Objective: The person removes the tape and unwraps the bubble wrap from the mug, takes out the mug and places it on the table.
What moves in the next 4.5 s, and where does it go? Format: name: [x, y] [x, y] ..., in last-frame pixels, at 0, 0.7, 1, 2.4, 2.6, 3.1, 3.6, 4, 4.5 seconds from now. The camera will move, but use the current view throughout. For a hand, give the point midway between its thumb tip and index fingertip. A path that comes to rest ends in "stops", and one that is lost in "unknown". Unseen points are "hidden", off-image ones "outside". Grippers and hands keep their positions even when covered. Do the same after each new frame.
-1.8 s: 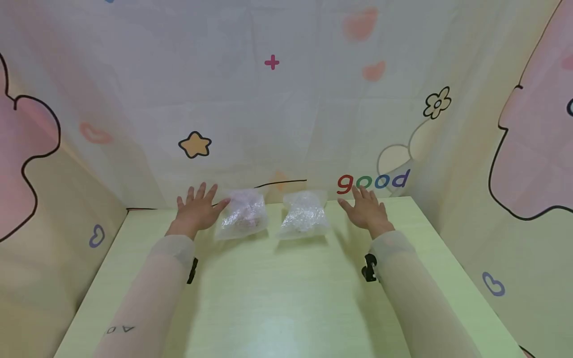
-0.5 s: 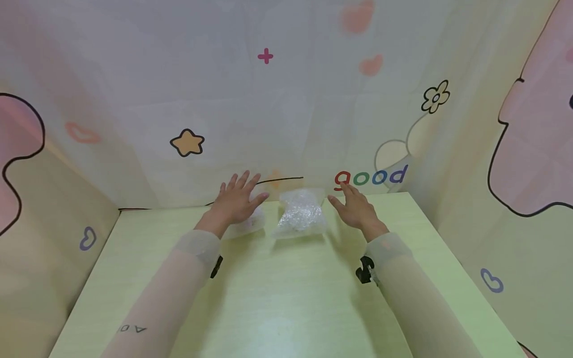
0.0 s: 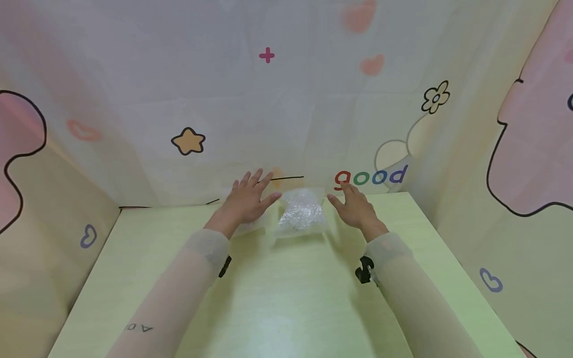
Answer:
right hand: [335, 188] [333, 188] [331, 187] [326, 185] [324, 186] [320, 190] [319, 193] stops

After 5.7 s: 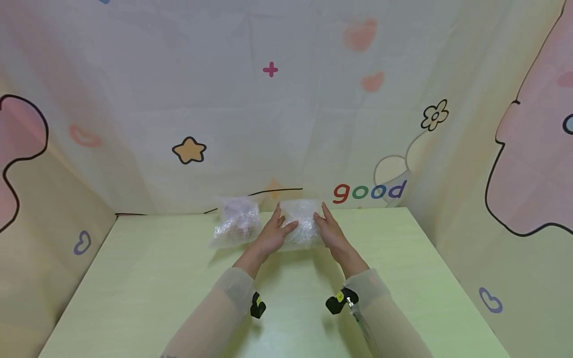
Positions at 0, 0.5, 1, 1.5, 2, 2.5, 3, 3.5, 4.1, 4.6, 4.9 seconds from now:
white mug in bubble wrap: [301, 224] [300, 227] [297, 232] [293, 239] [292, 249] [288, 266] [275, 280] [270, 282] stops
right hand: [319, 206] [319, 208] [317, 212] [315, 219] [315, 228] [310, 244] [297, 256] [293, 260] [292, 269] stops

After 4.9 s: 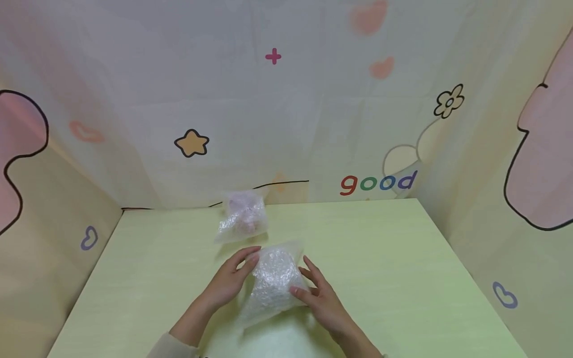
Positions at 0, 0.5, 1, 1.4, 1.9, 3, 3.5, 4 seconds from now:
white mug in bubble wrap: [275, 279] [275, 281] [276, 283] [277, 283] [279, 285] [282, 285] [286, 284] [287, 283]
left hand: [265, 247] [258, 255] [256, 266] [255, 274] [258, 283] [285, 283] [286, 275] [290, 271]
right hand: [299, 264] [300, 264] [301, 262] [302, 258] [301, 252] [299, 253] [299, 253] [299, 263]

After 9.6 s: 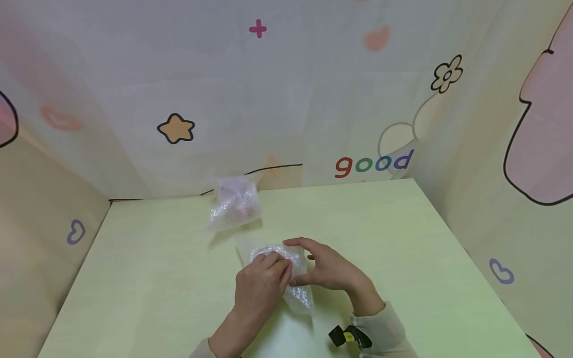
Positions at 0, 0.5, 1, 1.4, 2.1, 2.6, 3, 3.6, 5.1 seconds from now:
white mug in bubble wrap: [282, 270] [281, 269] [281, 271] [281, 270] [282, 272] [282, 271] [283, 271] [284, 272] [270, 272]
left hand: [292, 259] [289, 259] [288, 259] [291, 262] [293, 261] [289, 260] [291, 260] [280, 255] [208, 254]

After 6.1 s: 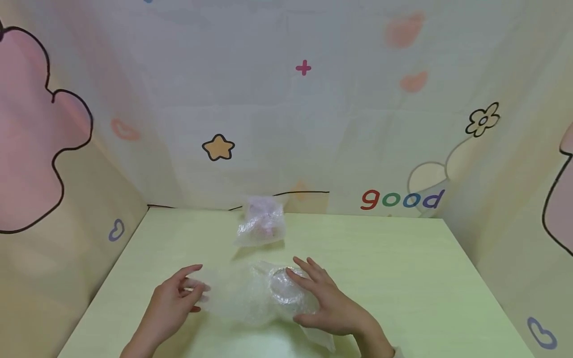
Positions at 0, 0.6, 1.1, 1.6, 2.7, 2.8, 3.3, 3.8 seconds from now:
left hand: [213, 268] [209, 273] [206, 286] [205, 292] [206, 296] [205, 295] [206, 295] [210, 294]

